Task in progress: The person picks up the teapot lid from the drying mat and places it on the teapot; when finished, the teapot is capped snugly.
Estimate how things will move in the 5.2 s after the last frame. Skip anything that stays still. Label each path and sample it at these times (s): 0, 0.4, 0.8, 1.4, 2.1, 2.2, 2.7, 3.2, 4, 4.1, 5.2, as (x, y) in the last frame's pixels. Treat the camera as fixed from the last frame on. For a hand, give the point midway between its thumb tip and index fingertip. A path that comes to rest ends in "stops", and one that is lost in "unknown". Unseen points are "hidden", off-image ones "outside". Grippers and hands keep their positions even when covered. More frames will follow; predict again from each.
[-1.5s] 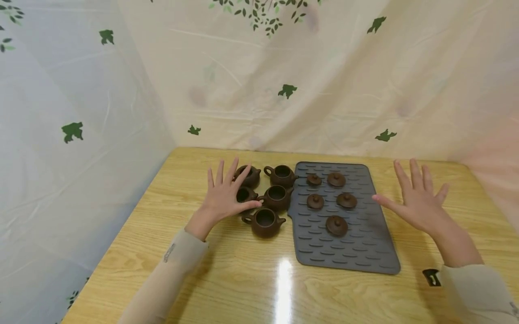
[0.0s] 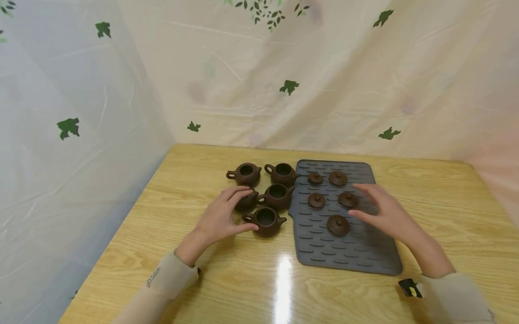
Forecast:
brown clay teapot lid: (338, 225) (338, 225) (338, 225) (337, 224) (326, 219) (324, 219) (306, 214) (278, 211) (263, 217) stops
left hand: (256, 209) (259, 215) (261, 218) (259, 218) (260, 219) (259, 219) (259, 218) (257, 218) (257, 220) (257, 220) (254, 213)
right hand: (351, 198) (341, 212) (337, 221) (338, 222) (327, 217) (324, 216) (307, 212) (279, 208) (262, 215) (262, 216) (275, 209)

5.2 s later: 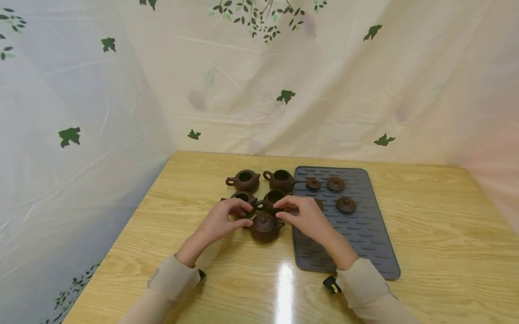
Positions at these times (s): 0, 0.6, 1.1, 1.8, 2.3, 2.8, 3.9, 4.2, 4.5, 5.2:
brown clay teapot lid: (318, 205) (318, 205) (318, 205) (312, 207) (312, 207) (308, 205) (286, 196) (274, 195) (262, 195) (241, 198)
left hand: (254, 217) (242, 198) (239, 194) (238, 200) stops
right hand: (275, 211) (291, 196) (303, 193) (313, 203) (314, 205) (311, 202) (288, 193) (277, 192) (263, 192) (242, 194)

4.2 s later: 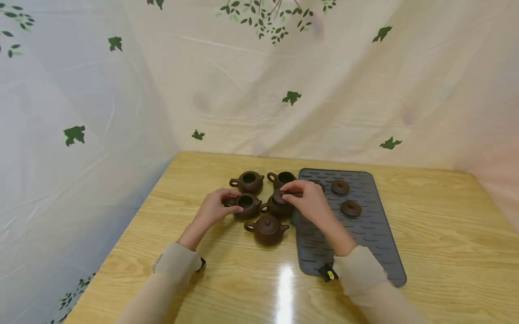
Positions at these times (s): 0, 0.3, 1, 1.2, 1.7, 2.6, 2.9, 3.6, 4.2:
brown clay teapot lid: (280, 197) (267, 196) (246, 199) (243, 201) (243, 202) (244, 203) (246, 202) hidden hidden
left hand: (243, 202) (242, 202) (242, 202) (243, 202) (242, 203) (246, 202) (252, 197) (266, 197) (274, 200)
right hand: (282, 193) (268, 194) (247, 195) (245, 196) (244, 198) (249, 197) (259, 193) (297, 189) (330, 191)

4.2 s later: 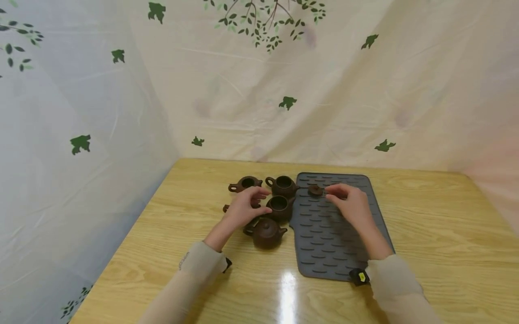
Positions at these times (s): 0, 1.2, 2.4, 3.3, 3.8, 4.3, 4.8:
brown clay teapot lid: hidden (343, 208) (323, 201) (289, 193) (278, 194) (275, 199) (274, 199)
right hand: (327, 192) (345, 203) (324, 195) (291, 190) (279, 190) (275, 194) (275, 194)

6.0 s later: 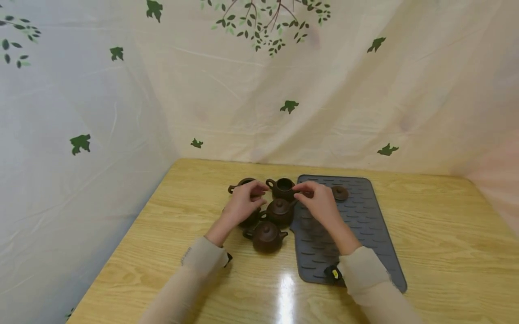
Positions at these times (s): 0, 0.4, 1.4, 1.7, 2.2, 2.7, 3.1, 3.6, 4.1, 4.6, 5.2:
small brown clay teapot lid: (317, 194) (317, 194) (315, 196) (315, 195) (308, 190) (300, 184) (280, 182) (256, 188) (248, 190) (249, 190) (253, 190)
left hand: (268, 195) (259, 186) (243, 188) (244, 188) (246, 190) (245, 190) (246, 191) (246, 191) (245, 191) (246, 191) (251, 183)
right hand: (294, 192) (309, 185) (318, 192) (316, 192) (310, 187) (302, 180) (282, 180) (258, 185) (251, 185) (251, 186) (261, 180)

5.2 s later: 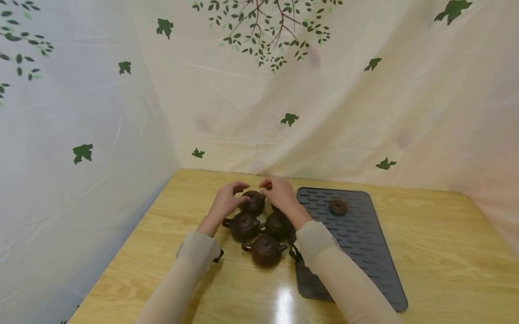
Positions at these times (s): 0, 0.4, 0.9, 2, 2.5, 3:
brown clay teapot lid: (338, 207) (338, 207) hidden (337, 204) (324, 200) (299, 193)
left hand: (251, 192) (260, 188) (270, 191) (279, 198) stops
right hand: (261, 188) (281, 185) (315, 188) (338, 200) (327, 195) (302, 190)

